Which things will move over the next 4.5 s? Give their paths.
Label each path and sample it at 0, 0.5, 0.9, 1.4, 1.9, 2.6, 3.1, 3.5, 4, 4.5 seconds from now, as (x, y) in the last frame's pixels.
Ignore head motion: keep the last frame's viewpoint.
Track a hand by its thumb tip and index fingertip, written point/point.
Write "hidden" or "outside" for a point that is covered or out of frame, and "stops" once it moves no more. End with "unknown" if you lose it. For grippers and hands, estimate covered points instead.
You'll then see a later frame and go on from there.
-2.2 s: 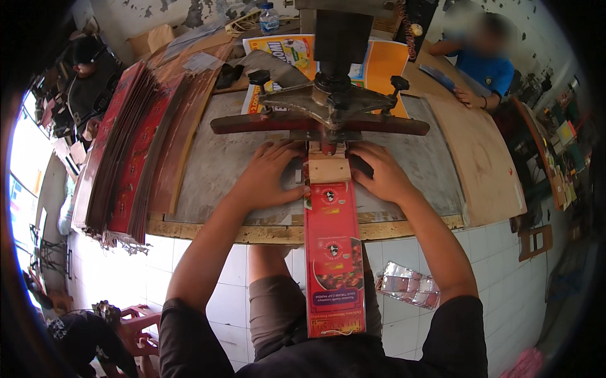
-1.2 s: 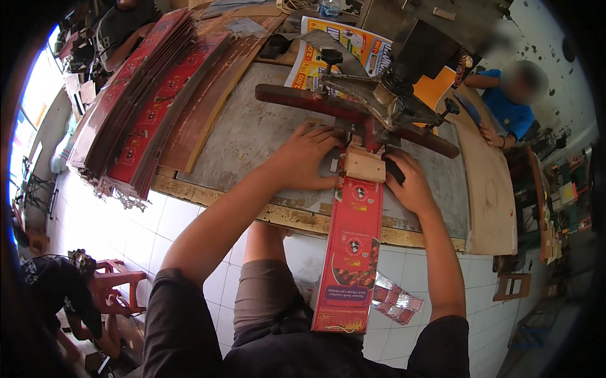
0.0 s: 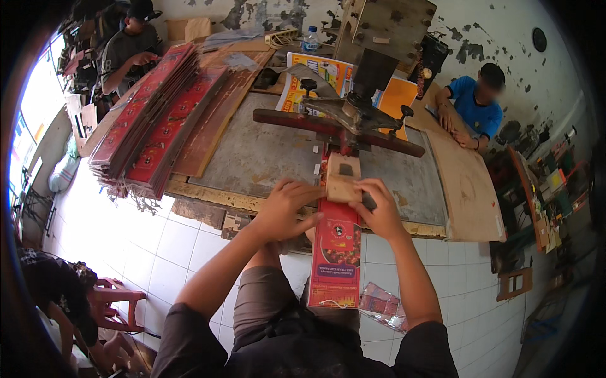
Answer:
small wooden block jig: (344, 180) (460, 176) (465, 162) stops
left hand: (315, 218)/(319, 192) (230, 219)/(208, 197) (229, 210)/(201, 198) stops
right hand: (353, 204)/(359, 188) (459, 187)/(464, 182) (462, 179)/(471, 172) (459, 178)/(464, 174) (459, 180)/(461, 178) (459, 180)/(461, 178) (460, 180)/(461, 178) (460, 180)/(461, 177) (460, 179)/(461, 177) (458, 190)/(463, 187)

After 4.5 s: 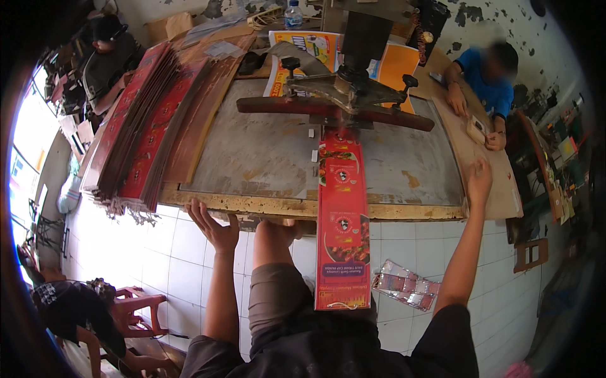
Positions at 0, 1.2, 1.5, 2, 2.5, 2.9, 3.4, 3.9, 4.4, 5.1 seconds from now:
bundle of long red printed packaging strips: (343, 197) (340, 184) (344, 158) (343, 163) (343, 160) (345, 161) stops
left hand: (229, 209)/(202, 199) (334, 288)/(325, 238) (335, 254)/(323, 209) (340, 257)/(321, 212) (340, 257)/(321, 212) (340, 258)/(318, 212) (333, 257)/(314, 210) stops
right hand: (474, 164)/(479, 160) (354, 289)/(369, 234) (355, 254)/(370, 205) (352, 259)/(367, 207) (354, 259)/(368, 207) (350, 259)/(366, 208) (345, 260)/(364, 207) stops

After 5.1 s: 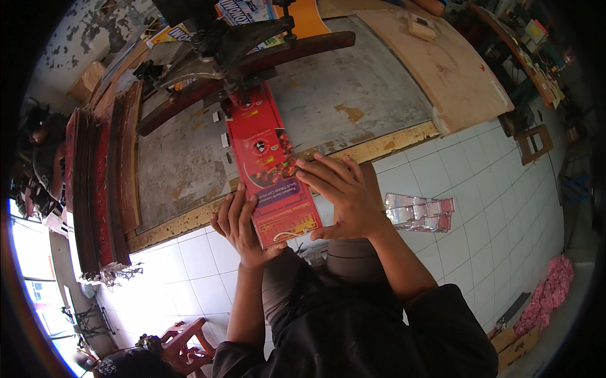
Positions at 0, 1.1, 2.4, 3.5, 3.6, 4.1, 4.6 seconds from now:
bundle of long red printed packaging strips: (257, 129) (255, 130) (256, 129) (256, 128) (255, 129) (250, 134) (243, 138)
left hand: (291, 240)/(253, 198) (292, 240)/(253, 197) (292, 240)/(253, 197) (290, 240)/(251, 196) (289, 240)/(251, 197) (298, 235)/(259, 194) (302, 232)/(263, 192)

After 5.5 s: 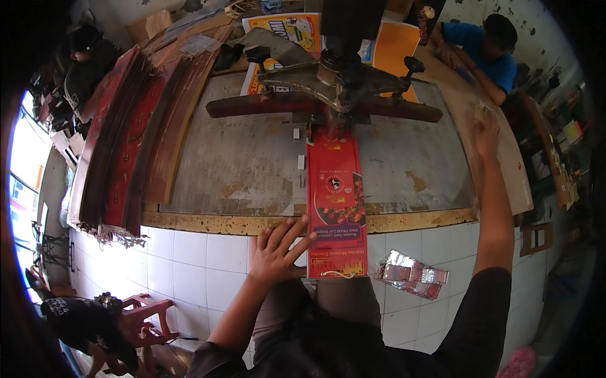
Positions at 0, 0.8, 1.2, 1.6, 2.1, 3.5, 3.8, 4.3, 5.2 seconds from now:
small wooden block jig: (479, 113) (475, 151) (369, 236) (328, 164) (326, 156) (330, 148) (331, 150) (334, 149) (331, 153)
left hand: (311, 257)/(314, 233) (316, 228)/(318, 215) (314, 230)/(320, 211) (322, 230)/(323, 209) (321, 233)/(321, 216) (313, 226)/(313, 217) (313, 226)/(310, 216) (314, 229)/(312, 216) (318, 231)/(322, 216)
right hand: (477, 122)/(487, 109) (475, 160)/(478, 145) (385, 258)/(379, 234) (339, 184)/(328, 163) (336, 176)/(331, 155) (359, 159)/(359, 137) (357, 161)/(356, 140) (360, 157)/(359, 138) (349, 169)/(352, 148)

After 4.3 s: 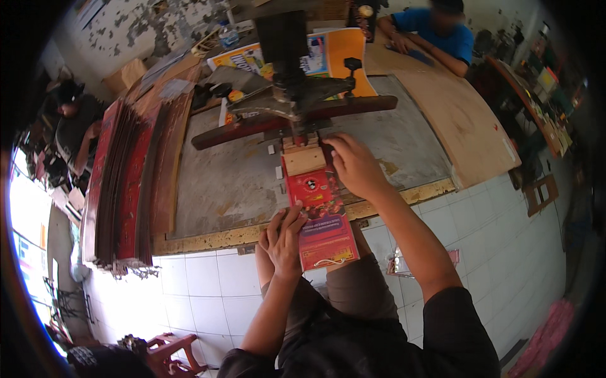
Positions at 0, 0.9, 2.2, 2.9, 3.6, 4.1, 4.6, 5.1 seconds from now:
small wooden block jig: (304, 156) (288, 163) (441, 92) (443, 85) stops
left hand: (305, 231)/(300, 219) (309, 232)/(309, 217) (247, 239)/(212, 243) (247, 238)/(206, 251) (246, 238)/(206, 252) (249, 237)/(208, 251) stops
right hand: (332, 158)/(327, 142) (323, 171)/(321, 152) (448, 102)/(449, 92) (448, 101)/(451, 87) (449, 100)/(452, 90) stops

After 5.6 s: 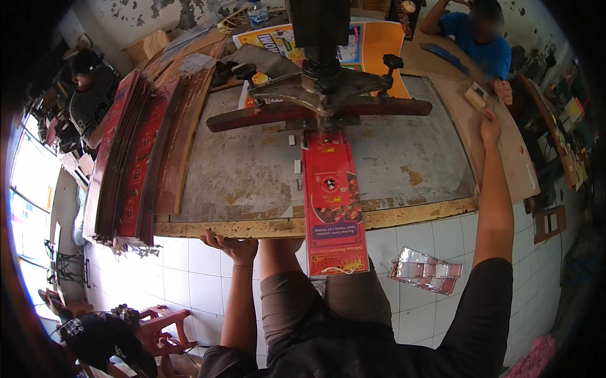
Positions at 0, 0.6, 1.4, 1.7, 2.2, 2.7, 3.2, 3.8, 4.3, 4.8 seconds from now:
bundle of long red printed packaging strips: (329, 165) (329, 165) (332, 161) (331, 160) (342, 156) (344, 156) (343, 140) (341, 130) (338, 125) (336, 128)
left hand: (254, 223)/(216, 233) (250, 232)/(224, 225) (238, 237)/(224, 224) (262, 162)/(260, 151) (302, 94)/(301, 83) (301, 90)/(300, 78) (307, 84)/(305, 72) stops
right hand: (484, 114)/(487, 109) (444, 174)/(444, 152) (338, 267)/(347, 228) (338, 266)/(348, 227) (340, 272)/(348, 232) (342, 269)/(349, 225) (349, 241)/(353, 202) (343, 227)/(349, 186) (335, 217)/(345, 177) (336, 217)/(346, 176)

